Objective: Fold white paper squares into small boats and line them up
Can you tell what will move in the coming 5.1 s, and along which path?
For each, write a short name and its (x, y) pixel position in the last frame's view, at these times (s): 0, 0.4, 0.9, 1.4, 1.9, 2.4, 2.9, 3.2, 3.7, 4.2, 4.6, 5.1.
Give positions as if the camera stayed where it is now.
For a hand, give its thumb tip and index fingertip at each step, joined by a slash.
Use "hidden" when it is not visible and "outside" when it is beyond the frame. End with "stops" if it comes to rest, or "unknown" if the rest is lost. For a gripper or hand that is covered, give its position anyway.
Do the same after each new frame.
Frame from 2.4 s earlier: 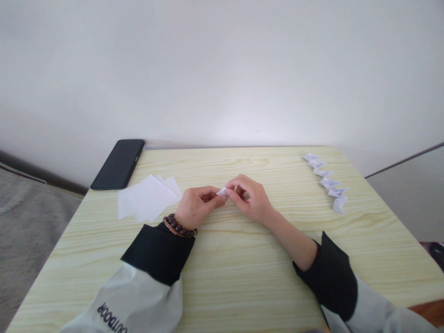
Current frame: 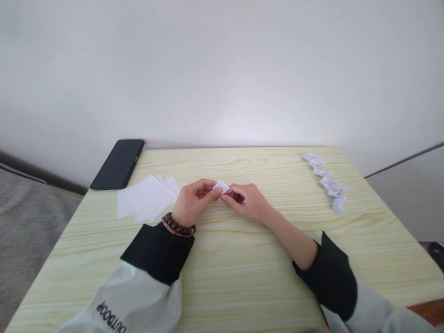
right hand: (224, 199)/(227, 203) (224, 198)/(228, 205) (225, 199)/(232, 207) (224, 200)/(233, 206) (224, 200)/(232, 207) (226, 195)/(224, 198) (226, 192)/(225, 198) (227, 194)/(225, 197) (228, 192)/(228, 195) (228, 190)/(228, 195) (227, 190)/(229, 197) (227, 194)/(226, 196)

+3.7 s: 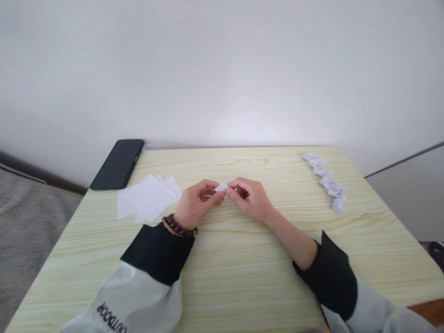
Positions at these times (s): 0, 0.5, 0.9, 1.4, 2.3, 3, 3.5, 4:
left hand: (228, 194)/(222, 191) (228, 195)/(221, 191) (224, 189)/(222, 192) (222, 189)/(221, 188) (223, 195)/(223, 195) (219, 186)/(219, 185) (211, 179)/(208, 180) (225, 196)/(213, 188)
right hand: (228, 192)/(228, 195) (228, 191)/(228, 195) (228, 190)/(229, 197) (227, 194)/(226, 196) (227, 195)/(226, 198) (231, 186)/(229, 188) (234, 182)/(232, 183) (233, 186)/(228, 183)

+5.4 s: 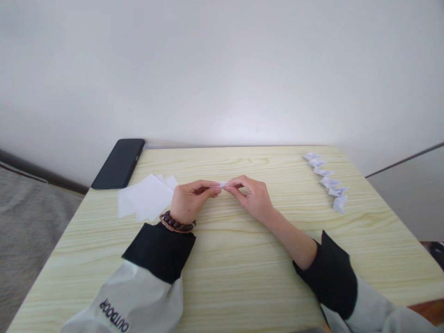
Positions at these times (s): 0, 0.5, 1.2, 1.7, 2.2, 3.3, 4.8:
left hand: (221, 189)/(219, 186) (221, 185)/(218, 182) (224, 196)/(227, 191) (221, 191)/(224, 189) (220, 190)/(222, 191) (220, 188)/(221, 195) (222, 191)/(222, 190)

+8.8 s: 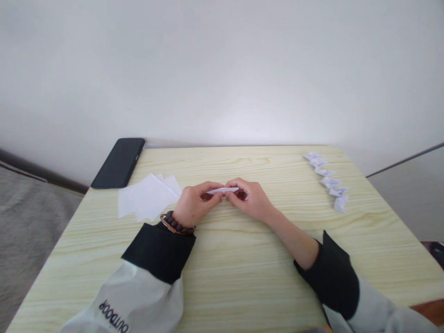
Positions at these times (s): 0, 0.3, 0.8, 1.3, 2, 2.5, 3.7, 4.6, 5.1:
right hand: (227, 195)/(225, 192) (227, 192)/(227, 191) (225, 191)/(230, 191) (225, 192)/(229, 192) (226, 192)/(228, 192) (227, 192)/(228, 193) (227, 191)/(227, 195) (230, 184)/(227, 193) (226, 190)/(227, 189)

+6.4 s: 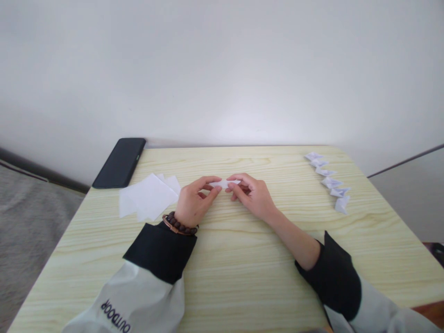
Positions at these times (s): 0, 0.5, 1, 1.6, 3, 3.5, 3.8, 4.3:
left hand: (222, 188)/(221, 181) (223, 189)/(221, 181) (223, 189)/(223, 187) (225, 192)/(222, 190) (223, 185)/(221, 184) stops
right hand: (230, 186)/(228, 182) (230, 187)/(229, 183) (230, 189)/(229, 190) (227, 195)/(226, 191) (230, 188)/(227, 188) (231, 189)/(227, 191) stops

